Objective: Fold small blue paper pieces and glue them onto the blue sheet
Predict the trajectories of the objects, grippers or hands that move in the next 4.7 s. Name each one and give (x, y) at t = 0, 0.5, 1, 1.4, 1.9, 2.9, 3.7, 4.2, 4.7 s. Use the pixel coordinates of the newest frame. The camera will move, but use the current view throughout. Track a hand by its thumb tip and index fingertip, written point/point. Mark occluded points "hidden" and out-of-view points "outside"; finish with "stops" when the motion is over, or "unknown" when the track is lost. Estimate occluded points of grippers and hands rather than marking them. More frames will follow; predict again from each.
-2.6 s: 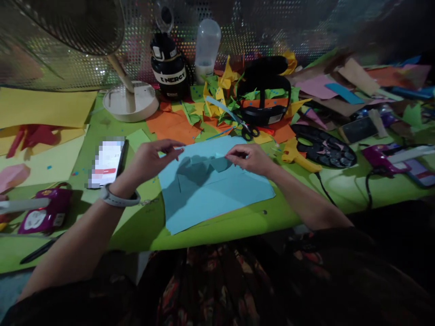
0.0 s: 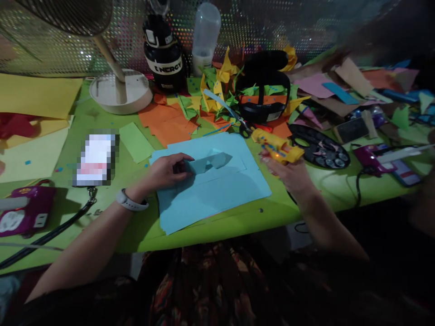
yellow hot glue gun: (276, 146) (217, 172) (213, 174) stops
left hand: (191, 175)/(193, 162) (188, 168)/(194, 163) stops
right hand: (261, 158)/(263, 154) (212, 184)/(219, 180) (211, 185)/(220, 184) (210, 186)/(219, 185) (211, 186)/(220, 185) (211, 186)/(221, 186) stops

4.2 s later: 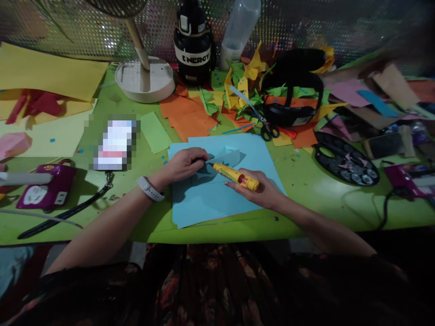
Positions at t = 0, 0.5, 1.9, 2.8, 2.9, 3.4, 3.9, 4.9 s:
yellow hot glue gun: (235, 176) (234, 176) (336, 161) (332, 163) stops
left hand: (203, 161)/(209, 164) (203, 161)/(208, 164) (203, 160)/(212, 152) (220, 195)/(221, 194) (220, 196)/(221, 196) (225, 216)/(224, 212) (232, 247)/(225, 243) (200, 172)/(210, 158)
right hand: (228, 186)/(241, 187) (228, 186)/(240, 187) (324, 171)/(350, 155) (320, 167)/(337, 154) unknown

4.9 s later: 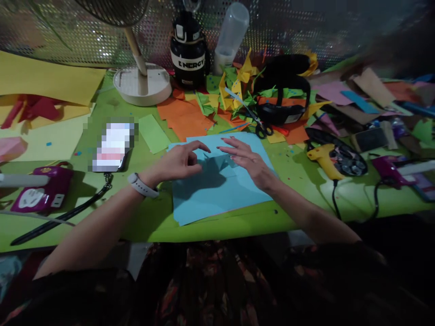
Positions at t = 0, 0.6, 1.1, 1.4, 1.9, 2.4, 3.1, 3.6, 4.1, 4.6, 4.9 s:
folded blue paper glasses: (219, 161) (221, 169) (218, 169) (218, 170) (219, 171) (224, 177) (226, 180) (227, 180) (227, 184) (227, 175) (227, 173)
left hand: (200, 169)/(209, 156) (213, 169)/(209, 170) (209, 170)/(207, 171) (209, 170)/(206, 172) (209, 170)/(207, 171) (212, 172)/(210, 175) (213, 173)/(216, 178) (213, 173)/(216, 179) (212, 171)/(216, 178) (214, 152)/(212, 169) (219, 163)/(209, 173)
right hand: (231, 157)/(218, 149) (230, 166)/(214, 154) (225, 178)/(209, 160) (223, 181)/(209, 162) (220, 183)/(208, 163) (220, 175)/(215, 155) (219, 177)/(213, 153) (219, 177)/(212, 153) (223, 173)/(216, 156) (230, 172)/(226, 145) (228, 170)/(225, 145)

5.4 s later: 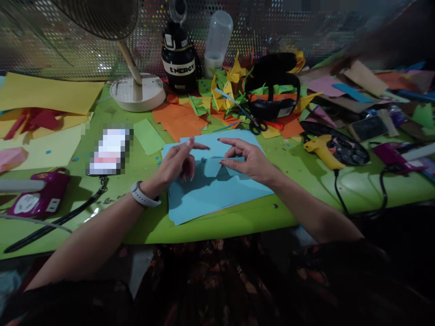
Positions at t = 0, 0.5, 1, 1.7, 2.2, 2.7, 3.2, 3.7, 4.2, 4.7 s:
yellow hot glue gun: (320, 149) (320, 149) (320, 149) (320, 149) (320, 149) (320, 149) (320, 149) (319, 145) (321, 142) (345, 135)
folded blue paper glasses: (222, 168) (224, 158) (230, 150) (220, 153) (219, 159) (221, 157) (226, 160) (222, 157) stops
left hand: (196, 140)/(201, 157) (190, 133)/(188, 147) (208, 156)/(196, 168) (208, 163)/(205, 140) (204, 162)/(209, 151) (202, 162)/(205, 156) (206, 164)/(212, 154) (202, 160)/(205, 146) (203, 161)/(207, 158) (200, 161)/(201, 159)
right hand: (220, 164)/(218, 140) (221, 154)/(219, 133) (236, 133)/(236, 126) (226, 150)/(219, 123) (221, 155)/(214, 126) (249, 127)/(251, 110) (330, 125)/(326, 143) (311, 153)/(331, 138) (313, 149)/(332, 140) (330, 143)/(339, 138)

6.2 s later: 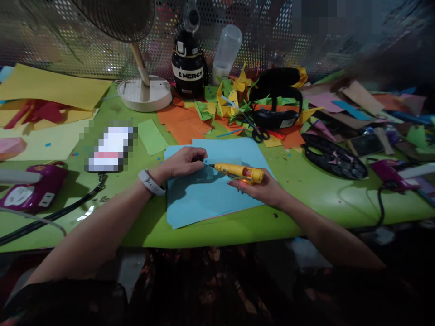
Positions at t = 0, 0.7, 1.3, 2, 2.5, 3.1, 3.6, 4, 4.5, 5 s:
yellow hot glue gun: (238, 171) (238, 172) (237, 172) (237, 173) (237, 173) (236, 173) (256, 174) (317, 160) (319, 163) (316, 163)
left hand: (202, 167)/(203, 167) (201, 167)/(203, 167) (202, 167)/(203, 168) (202, 168)/(203, 168) (202, 168)/(204, 168) (202, 168)/(204, 169) (201, 168)/(203, 168) (200, 167)/(209, 162) (211, 175)/(219, 172) (222, 214)/(222, 213)
right hand: (229, 185)/(228, 180) (228, 184)/(229, 180) (228, 184)/(229, 181) (228, 185)/(230, 182) (229, 185)/(230, 182) (229, 185)/(230, 183) (251, 182)/(257, 180) (304, 167)/(329, 146) (310, 168)/(324, 151) (312, 170)/(317, 153)

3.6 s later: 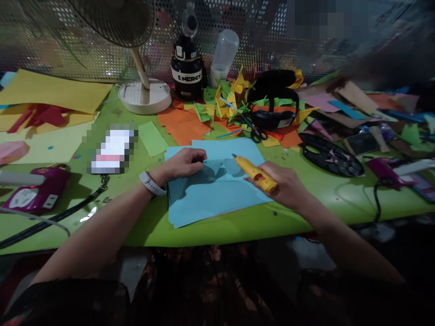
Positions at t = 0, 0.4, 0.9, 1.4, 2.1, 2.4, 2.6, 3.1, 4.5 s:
yellow hot glue gun: (255, 173) (314, 158) (317, 162) (314, 162) (312, 165) stops
left hand: (201, 168)/(203, 168) (200, 167)/(209, 162) (211, 175)/(219, 171) (222, 212)/(223, 212) (227, 239)/(223, 232) (226, 262)/(224, 254) (227, 262)/(226, 253) (228, 260)/(226, 253) (230, 264)/(227, 255)
right hand: (250, 181)/(256, 179) (302, 166)/(326, 145) (308, 167)/(321, 150) (310, 168)/(314, 152) (192, 173)/(184, 156) (164, 179)/(162, 165) (159, 180)/(161, 168) (170, 172)/(161, 167) (158, 200)/(159, 183)

